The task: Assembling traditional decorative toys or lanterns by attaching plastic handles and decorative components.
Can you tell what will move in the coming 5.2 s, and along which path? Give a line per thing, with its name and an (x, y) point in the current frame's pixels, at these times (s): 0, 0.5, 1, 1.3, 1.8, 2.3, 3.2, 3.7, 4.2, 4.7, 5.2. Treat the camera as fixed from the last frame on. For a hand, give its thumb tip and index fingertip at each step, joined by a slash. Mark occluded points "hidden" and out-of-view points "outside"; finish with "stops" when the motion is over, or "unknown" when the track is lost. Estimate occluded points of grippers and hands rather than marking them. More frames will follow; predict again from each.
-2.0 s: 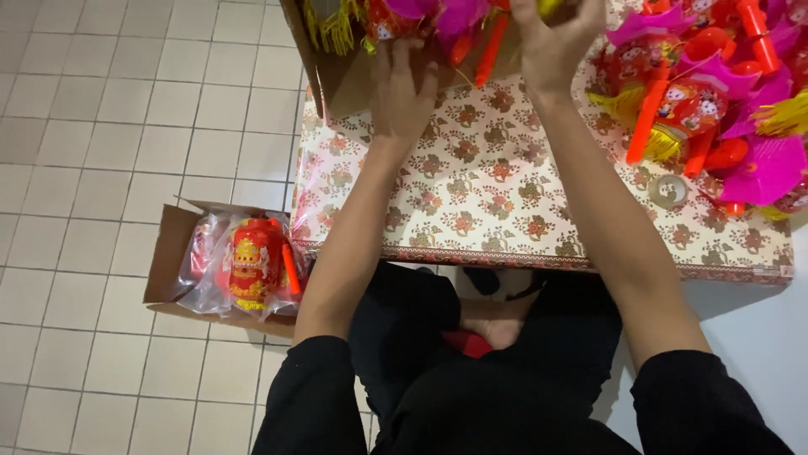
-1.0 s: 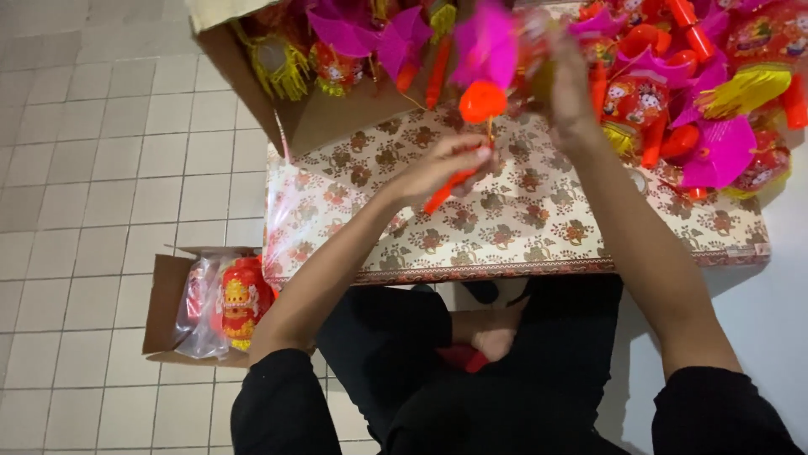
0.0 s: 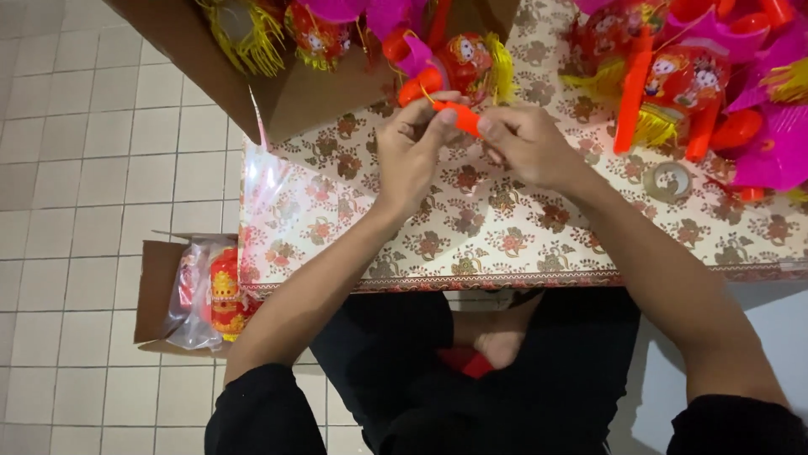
orange plastic lantern handle: (465, 120) (477, 127) (481, 119) (478, 115) (478, 115) (478, 113) (489, 128) (487, 126) (493, 119) (549, 112) (515, 131)
left hand: (456, 110)/(461, 91) (445, 110)/(452, 101) (453, 115)/(451, 93) (446, 109)/(443, 83) (451, 108)/(447, 89) (448, 110)/(444, 88) (455, 119)/(473, 118) (451, 115)/(462, 114) (453, 115)/(462, 113) (460, 123)/(485, 121) (455, 125)/(471, 106)
right hand: (479, 120)/(477, 151) (466, 137)/(474, 120) (479, 128)/(489, 102) (475, 123)/(480, 105) (470, 125)/(477, 105) (472, 125)/(476, 98) (498, 118)/(505, 106) (511, 116)/(504, 110) (511, 98)/(534, 84) (556, 78)/(558, 72) (491, 141)/(500, 125)

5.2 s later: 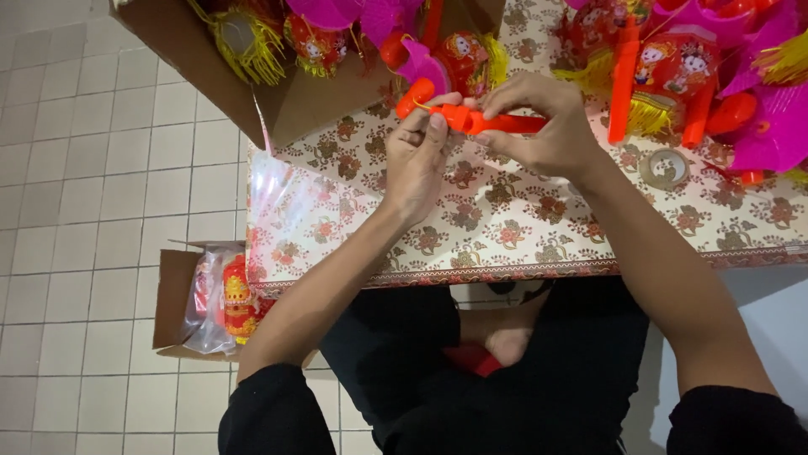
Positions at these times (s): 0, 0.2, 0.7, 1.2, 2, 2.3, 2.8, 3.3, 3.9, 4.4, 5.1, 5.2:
red toy lantern with pink roof and yellow tassel: (456, 61) (456, 61) (456, 61) (456, 61) (456, 61) (456, 61) (456, 61) (456, 61) (458, 66) (452, 71) (445, 80) (445, 80)
orange plastic lantern handle: (500, 123) (492, 116) (477, 122) (478, 121) (469, 120) (470, 122) (484, 134) (487, 140) (483, 142) (485, 147) (516, 134) (516, 134)
left hand: (441, 119)/(457, 101) (449, 119)/(460, 98) (449, 119)/(461, 98) (450, 118)/(447, 93) (442, 117)/(435, 91) (446, 117)/(437, 93) (458, 117)/(462, 85) (383, 82)/(393, 115) (441, 117)/(439, 108) (460, 127)/(457, 104) (463, 133)/(466, 109) (460, 130)/(465, 109)
right hand: (478, 134)/(485, 118) (473, 127)/(483, 115) (478, 119)/(479, 108) (465, 128)/(468, 107) (455, 134)/(462, 105) (460, 133)/(459, 111) (482, 117)/(456, 121) (475, 143)/(479, 144) (484, 153)/(491, 136) (469, 158)/(483, 138) (466, 130)/(471, 125) (465, 128)/(470, 125)

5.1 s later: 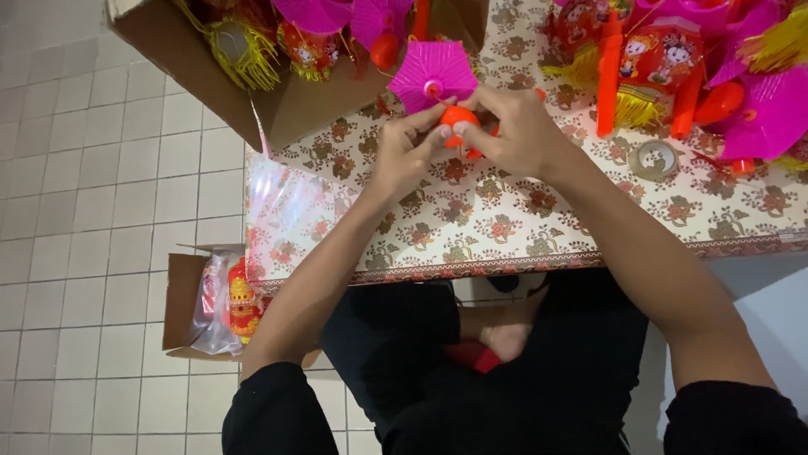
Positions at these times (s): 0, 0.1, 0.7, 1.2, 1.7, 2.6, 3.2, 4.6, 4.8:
red toy lantern with pink roof and yellow tassel: (433, 78) (433, 79) (429, 73) (431, 79) (440, 101) (435, 121) (431, 124) (432, 99) (436, 99)
left hand: (453, 130)/(456, 106) (450, 126)/(455, 106) (449, 124)/(449, 105) (424, 107)/(440, 111) (371, 99)/(380, 78) (447, 159)/(434, 90) (442, 159)/(432, 89) (457, 128)/(415, 74) (464, 140)/(415, 75)
right hand: (456, 126)/(461, 122) (455, 125)/(461, 122) (458, 124)/(462, 108) (470, 121)/(473, 105) (504, 79)/(494, 72) (473, 106)/(474, 89) (471, 112)/(477, 110) (453, 113)/(468, 112) (463, 99)/(477, 105)

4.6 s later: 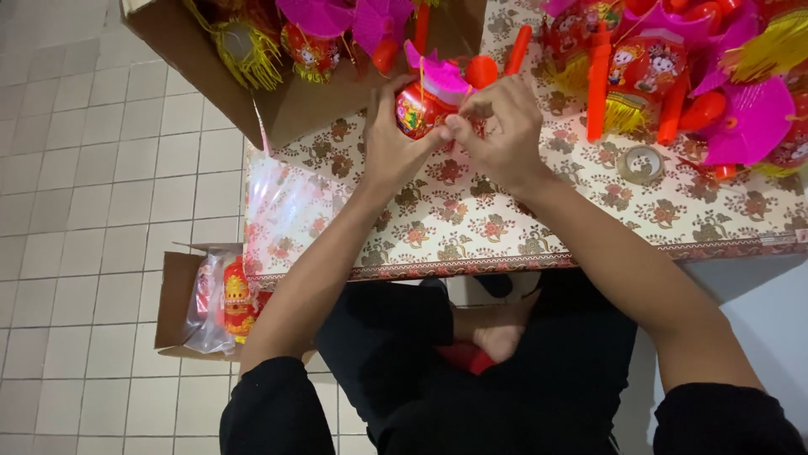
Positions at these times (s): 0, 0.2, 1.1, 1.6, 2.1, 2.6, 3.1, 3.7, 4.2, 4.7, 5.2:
red toy lantern with pink roof and yellow tassel: (429, 101) (433, 101) (422, 94) (411, 89) (411, 90) (427, 97) (413, 93) (414, 97) (429, 103) (425, 102) (426, 90)
orange plastic lantern handle: (518, 51) (518, 51) (495, 52) (491, 52) (491, 44) (492, 51) (487, 45) (489, 42) (491, 40) (483, 50) (483, 50)
left hand: (453, 129)/(413, 77) (459, 141)/(413, 79) (449, 119)/(398, 75) (424, 97)/(387, 72) (419, 97)/(389, 72) (444, 113)/(406, 76) (418, 99)/(389, 77) (409, 97)/(401, 90) (444, 115)/(405, 89) (440, 107)/(396, 71) (447, 116)/(443, 110)
right hand: (449, 115)/(464, 114) (459, 102)/(472, 108) (465, 97)/(466, 99) (460, 118)/(451, 125) (445, 113)/(450, 100) (452, 109)/(471, 103) (462, 109)/(459, 114) (475, 94)/(472, 94) (457, 103)/(463, 100) (461, 101)/(456, 101) (457, 110)/(450, 108)

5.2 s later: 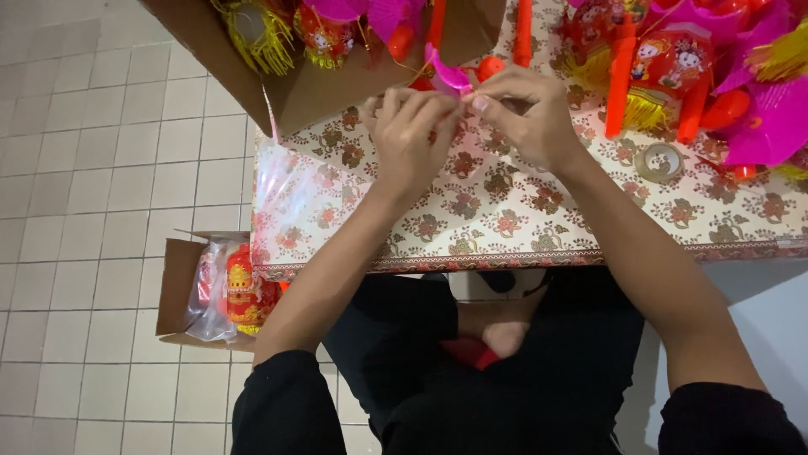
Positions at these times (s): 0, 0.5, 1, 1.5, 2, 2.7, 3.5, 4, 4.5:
red toy lantern with pink roof and yellow tassel: (442, 80) (450, 101) (451, 103) (436, 102) (439, 101) (437, 104) (439, 106) (441, 117) (435, 112)
left hand: (462, 108)/(459, 102) (428, 102)/(434, 102) (452, 109)/(458, 109) (454, 119)/(461, 126) (464, 126)/(463, 124) (460, 116)/(460, 115) (455, 116)/(461, 122) (438, 109)/(441, 109) (420, 119)/(420, 112)
right hand: (473, 102)/(466, 99) (492, 77)/(496, 71) (469, 134)/(466, 131) (459, 126)/(459, 118) (467, 113)/(464, 109) (469, 114)/(468, 116) (455, 124)/(460, 108) (475, 103)/(473, 105) (494, 86)/(497, 93)

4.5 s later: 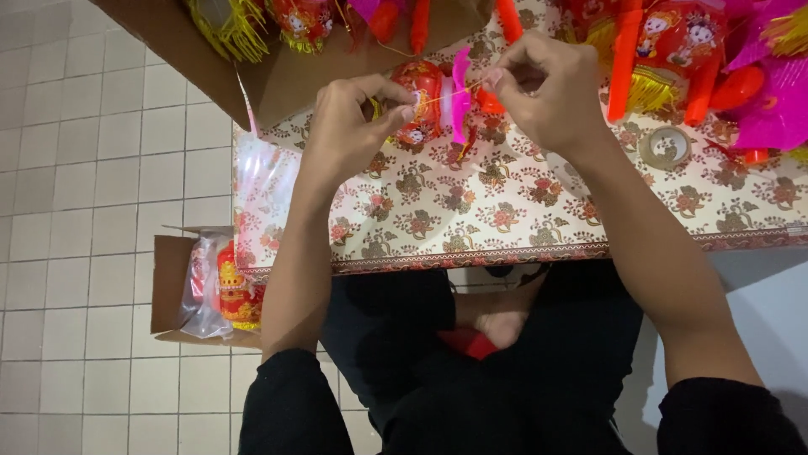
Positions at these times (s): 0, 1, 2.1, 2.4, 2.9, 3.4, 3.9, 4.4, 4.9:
red toy lantern with pink roof and yellow tassel: (428, 101) (435, 97) (427, 59) (421, 50) (436, 58) (415, 43) (409, 44) (426, 69) (391, 50)
orange plastic lantern handle: (509, 20) (509, 20) (512, 8) (491, 22) (529, 20) (520, 21) (537, 36) (533, 129) (492, 90)
left hand: (412, 109)/(412, 102) (429, 149)/(426, 41) (450, 98)/(385, 56) (439, 93)/(359, 48) (449, 109)/(393, 38) (400, 90)/(377, 24) (382, 82)/(372, 31) (390, 99)/(401, 48) (366, 86)/(362, 33)
right hand: (492, 70)/(496, 78) (501, 53)/(497, 59) (453, 106)/(465, 94) (451, 117)/(452, 116) (481, 79)/(489, 74) (479, 95)/(482, 92) (506, 95)/(500, 109) (493, 72)/(482, 90) (442, 134)/(459, 149)

